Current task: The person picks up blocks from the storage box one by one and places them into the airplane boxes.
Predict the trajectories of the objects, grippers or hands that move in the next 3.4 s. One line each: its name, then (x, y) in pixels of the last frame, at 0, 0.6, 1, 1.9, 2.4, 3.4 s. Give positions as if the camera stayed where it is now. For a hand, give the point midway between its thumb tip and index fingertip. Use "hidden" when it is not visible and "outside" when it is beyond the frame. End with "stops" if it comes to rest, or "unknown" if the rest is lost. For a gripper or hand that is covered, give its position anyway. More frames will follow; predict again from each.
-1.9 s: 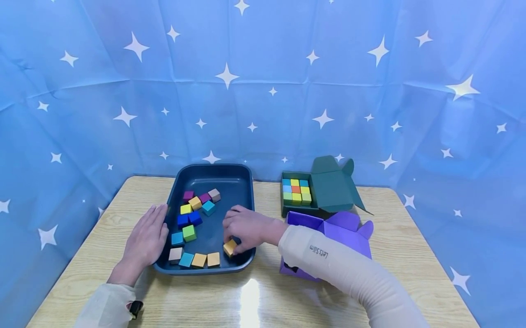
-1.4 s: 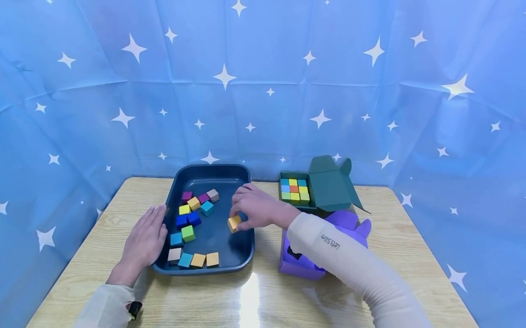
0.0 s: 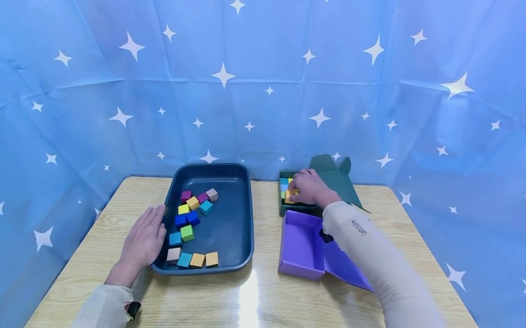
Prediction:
right hand: (295, 197) (290, 200) (291, 202) (269, 197) (229, 233) (216, 262)

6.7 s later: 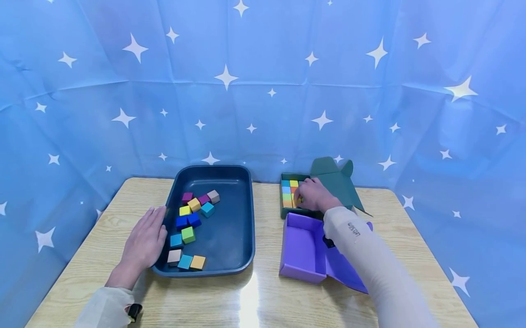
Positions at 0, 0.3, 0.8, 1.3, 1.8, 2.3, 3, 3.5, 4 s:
orange wooden block: (198, 262) (198, 262) (198, 262) (198, 262) (198, 262) (197, 262) (201, 262) (203, 250) (223, 222)
right hand: (303, 205) (303, 206) (289, 198) (239, 218) (205, 258) (203, 264) (206, 264) (210, 253) (231, 222)

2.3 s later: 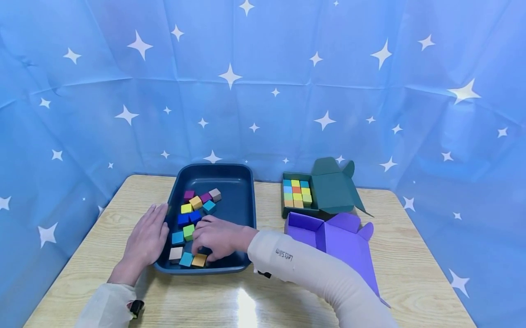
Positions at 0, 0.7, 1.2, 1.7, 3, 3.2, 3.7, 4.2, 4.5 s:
orange wooden block: (199, 260) (202, 260) (205, 248) (225, 220) (308, 195) (308, 199) (308, 202) stops
right hand: (205, 262) (208, 262) (212, 251) (233, 221) (315, 197) (316, 201) stops

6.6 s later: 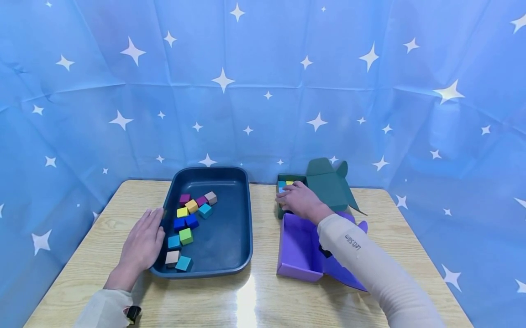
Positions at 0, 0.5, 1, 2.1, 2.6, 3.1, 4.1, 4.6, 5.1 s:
green cardboard box: (314, 190) (319, 189) (326, 191) (345, 193) (360, 194) (364, 194) stops
right hand: (286, 205) (292, 206) (301, 207) (321, 208) (336, 207) (339, 205) (293, 216) (286, 240) (283, 244)

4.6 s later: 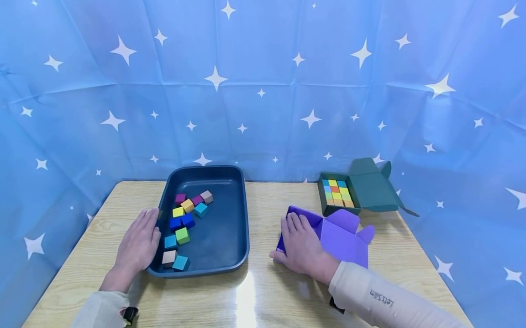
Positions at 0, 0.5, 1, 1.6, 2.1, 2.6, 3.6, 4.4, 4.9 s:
purple cardboard box: (322, 241) (317, 236) (304, 235) (293, 234) (287, 234) (285, 222) stops
right hand: (282, 237) (279, 240) (268, 244) (257, 248) (250, 248) (252, 237) (253, 232) (321, 230) (333, 238)

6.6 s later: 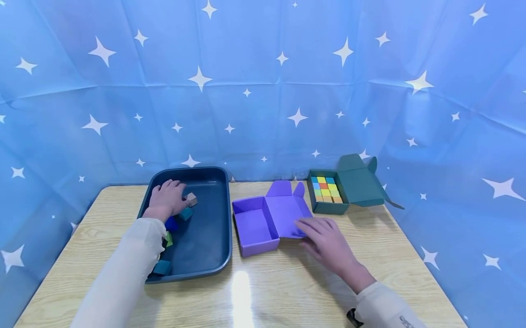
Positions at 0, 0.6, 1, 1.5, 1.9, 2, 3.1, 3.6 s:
beige wooden block: (191, 200) (191, 200) (191, 200) (191, 200) (191, 200) (191, 200) (193, 199) (194, 189)
right hand: (305, 234) (294, 233) (293, 238) (295, 240) (296, 239) (294, 239) (294, 241) (293, 244)

